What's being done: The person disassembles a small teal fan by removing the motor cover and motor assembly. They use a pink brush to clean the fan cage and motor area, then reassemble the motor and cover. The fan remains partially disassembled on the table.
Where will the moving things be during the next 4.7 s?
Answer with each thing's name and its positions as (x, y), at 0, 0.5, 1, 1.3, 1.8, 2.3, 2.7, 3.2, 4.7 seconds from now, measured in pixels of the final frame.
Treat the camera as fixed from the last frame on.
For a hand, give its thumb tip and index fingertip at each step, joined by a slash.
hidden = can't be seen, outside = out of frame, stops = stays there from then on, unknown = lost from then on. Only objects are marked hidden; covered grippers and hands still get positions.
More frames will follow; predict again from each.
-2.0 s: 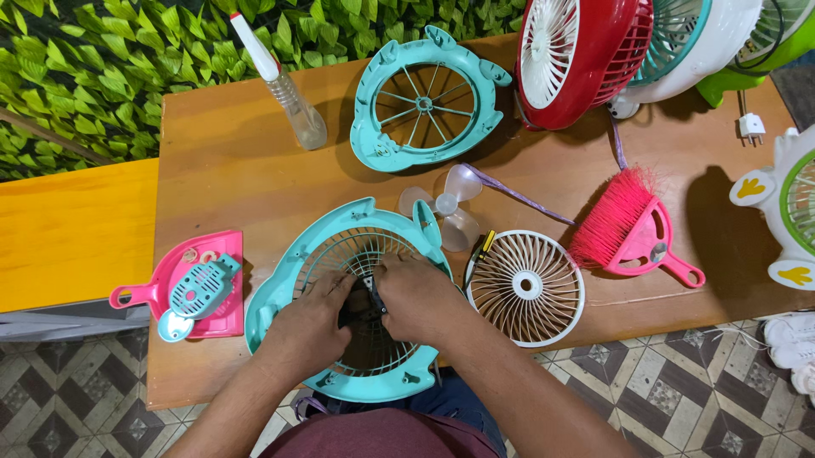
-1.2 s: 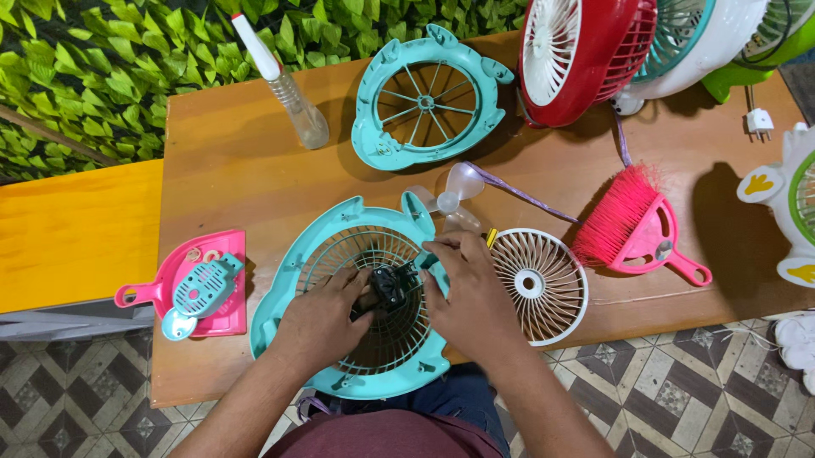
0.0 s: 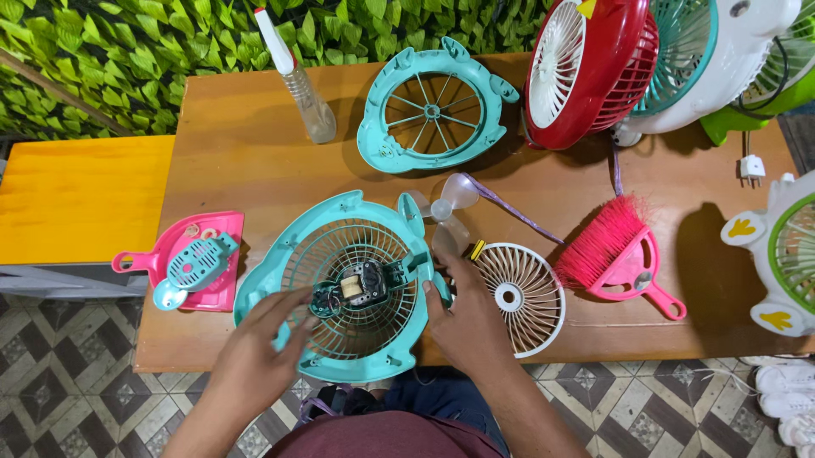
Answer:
left hand: (309, 326)/(303, 291) (199, 360)/(182, 338) (286, 310)/(279, 296) (285, 314)/(281, 300) (281, 320)/(285, 303) (277, 333)/(284, 299) (284, 329)/(292, 297) (287, 327)/(295, 298) (308, 309)/(301, 276)
right hand: (427, 285)/(438, 252) (519, 293)/(553, 234) (356, 285)/(368, 256) (366, 305)/(357, 251) (371, 302)/(360, 269) (366, 301)/(356, 267) (372, 304)/(356, 263) (374, 298)/(362, 268) (379, 300)/(367, 273)

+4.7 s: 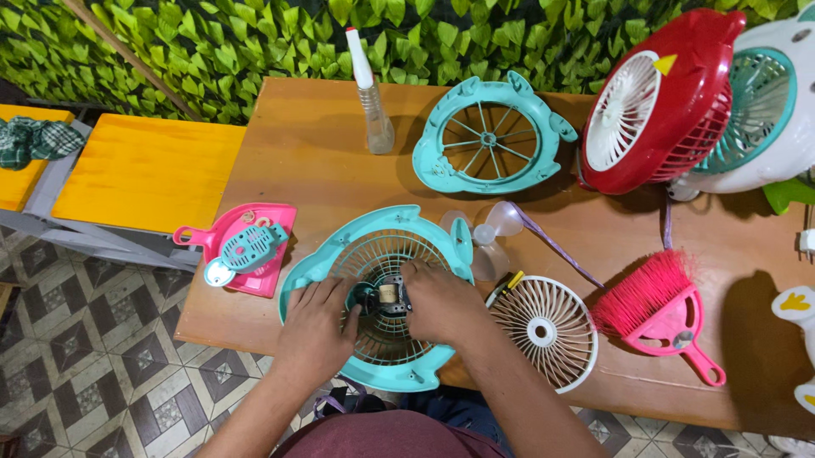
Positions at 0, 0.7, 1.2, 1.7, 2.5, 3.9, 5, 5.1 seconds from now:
small black fan motor: (395, 295) hidden hidden hidden (402, 270) (363, 254) (379, 277) (381, 278)
left hand: (356, 310)/(354, 277) (394, 312)/(400, 274) (403, 310)/(398, 268) (405, 319)/(409, 276) (401, 300)/(388, 259) (348, 251)/(350, 258) (366, 279)/(374, 277) (370, 282)/(378, 282)
right hand: (421, 314)/(413, 285) (425, 295)/(425, 275) (431, 302)/(427, 274) (418, 307)/(415, 275) (415, 282)/(423, 257) (369, 263)/(369, 230) (419, 293)/(420, 286) (422, 295)/(420, 288)

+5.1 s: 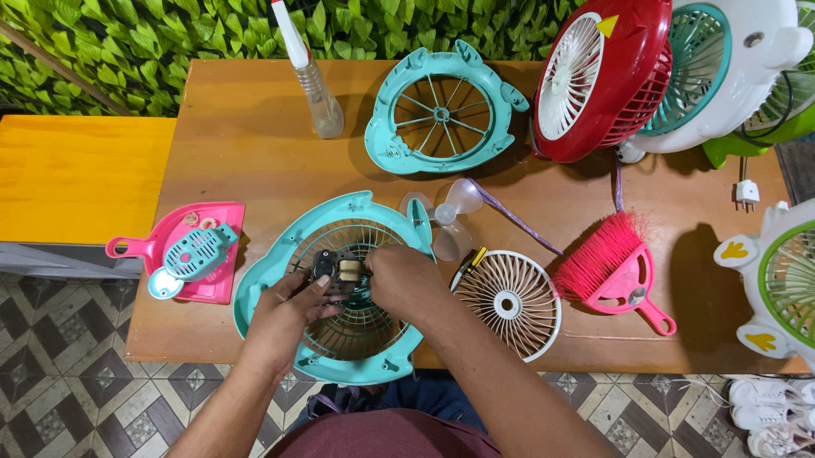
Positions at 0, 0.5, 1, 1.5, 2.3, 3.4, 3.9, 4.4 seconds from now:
small black fan motor: (336, 272) (339, 269) (356, 253) (355, 261) (361, 274) (336, 260) (343, 265) (351, 270)
left hand: (323, 278)/(333, 277) (325, 274)/(337, 264) (321, 268)/(332, 251) (326, 280)/(338, 254) (332, 286)/(337, 267) (194, 360)/(206, 337) (277, 302)/(271, 261) (343, 297)/(349, 286)
right hand: (379, 285)/(377, 277) (350, 278)/(335, 229) (357, 251)/(365, 243) (358, 260)/(362, 248) (362, 284)/(372, 283) (346, 273)/(320, 254) (352, 272)/(331, 257) (374, 280)/(342, 258)

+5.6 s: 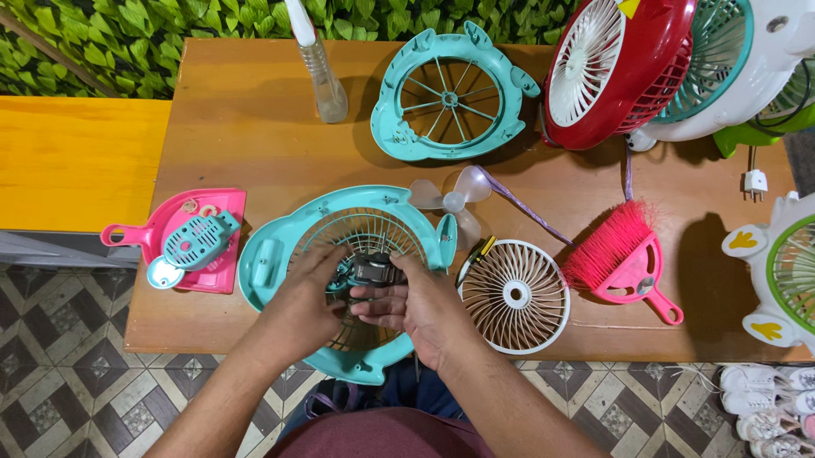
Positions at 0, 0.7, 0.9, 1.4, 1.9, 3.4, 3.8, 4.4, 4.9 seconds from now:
small black fan motor: (372, 274) (344, 279) (350, 273) (361, 254) (362, 271) (355, 277) (358, 280) (363, 277) (374, 277)
left hand: (336, 310)/(342, 247) (345, 304)/(351, 289) (346, 300)/(352, 289) (348, 296)/(359, 270) (325, 299)/(335, 280) (327, 282)/(338, 277) (331, 275)/(336, 267) (342, 283)/(349, 248) (341, 299)/(357, 250)
right hand: (400, 253)/(374, 271) (355, 268)/(373, 235) (353, 300)/(344, 244) (353, 254)/(369, 224) (354, 295)/(369, 245) (361, 303)/(366, 252) (376, 302)/(364, 258) (391, 298)/(387, 266) (405, 294)/(398, 280)

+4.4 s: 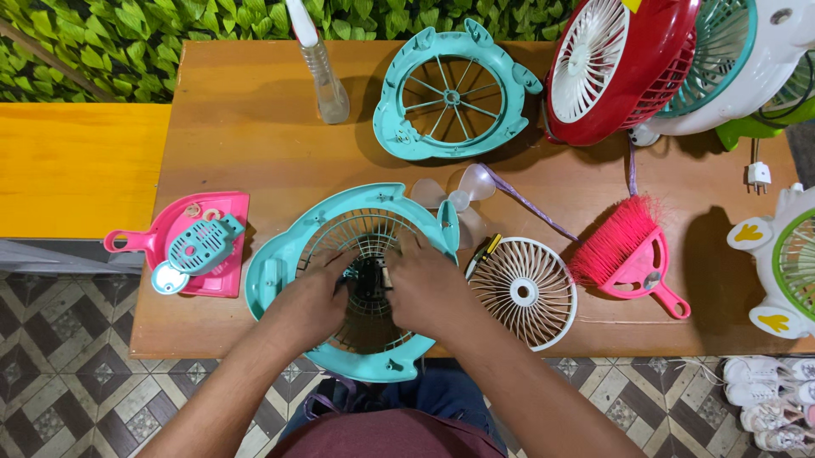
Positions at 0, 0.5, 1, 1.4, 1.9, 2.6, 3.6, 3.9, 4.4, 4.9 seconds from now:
teal slotted motor cover: (199, 249) (199, 249) (199, 249) (199, 249) (199, 249) (199, 249) (199, 249) (197, 255) (198, 244) (288, 252)
left hand: (348, 285)/(354, 249) (347, 300)/(362, 251) (358, 306)/(362, 260) (357, 299)/(364, 260) (369, 307)/(367, 257) (368, 308)/(366, 263) (327, 316)/(325, 305) (196, 281)/(157, 249) (203, 269)/(161, 225) (289, 290)/(268, 217)
right hand: (398, 299)/(394, 267) (412, 294)/(405, 281) (419, 288)/(409, 273) (410, 284)/(410, 272) (442, 266)/(440, 244) (414, 293)/(410, 271) (393, 283)/(393, 270) (395, 281)/(395, 267) (468, 267)/(470, 252) (582, 284)/(585, 276)

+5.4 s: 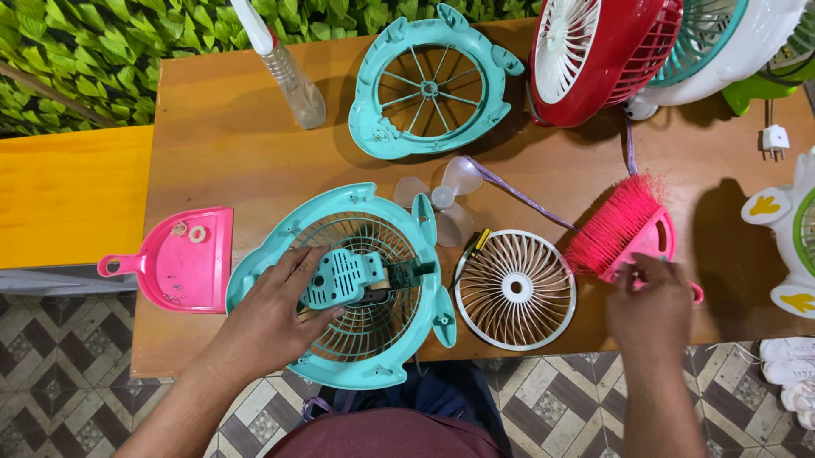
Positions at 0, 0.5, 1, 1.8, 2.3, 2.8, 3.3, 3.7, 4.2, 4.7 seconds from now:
teal slotted motor cover: (339, 279) (341, 275) (314, 259) (357, 285) (353, 290) (364, 268) (265, 236) (286, 262) (305, 268) (318, 279)
left hand: (340, 316)/(322, 244) (345, 308)/(327, 235) (323, 295)/(303, 220) (341, 320)/(350, 251) (344, 325)/(331, 258) (353, 304)/(326, 241) (228, 254)/(305, 205) (259, 246)/(302, 233) (286, 254)/(313, 246) (295, 265)/(316, 253)
right hand: (621, 270)/(631, 261) (625, 249)/(637, 228) (479, 232)/(475, 221) (369, 316)/(364, 245) (363, 323)/(360, 252) (417, 250)/(373, 238) (227, 255)/(308, 203) (302, 259)/(314, 215) (315, 265)/(318, 257) (336, 284)/(331, 270)

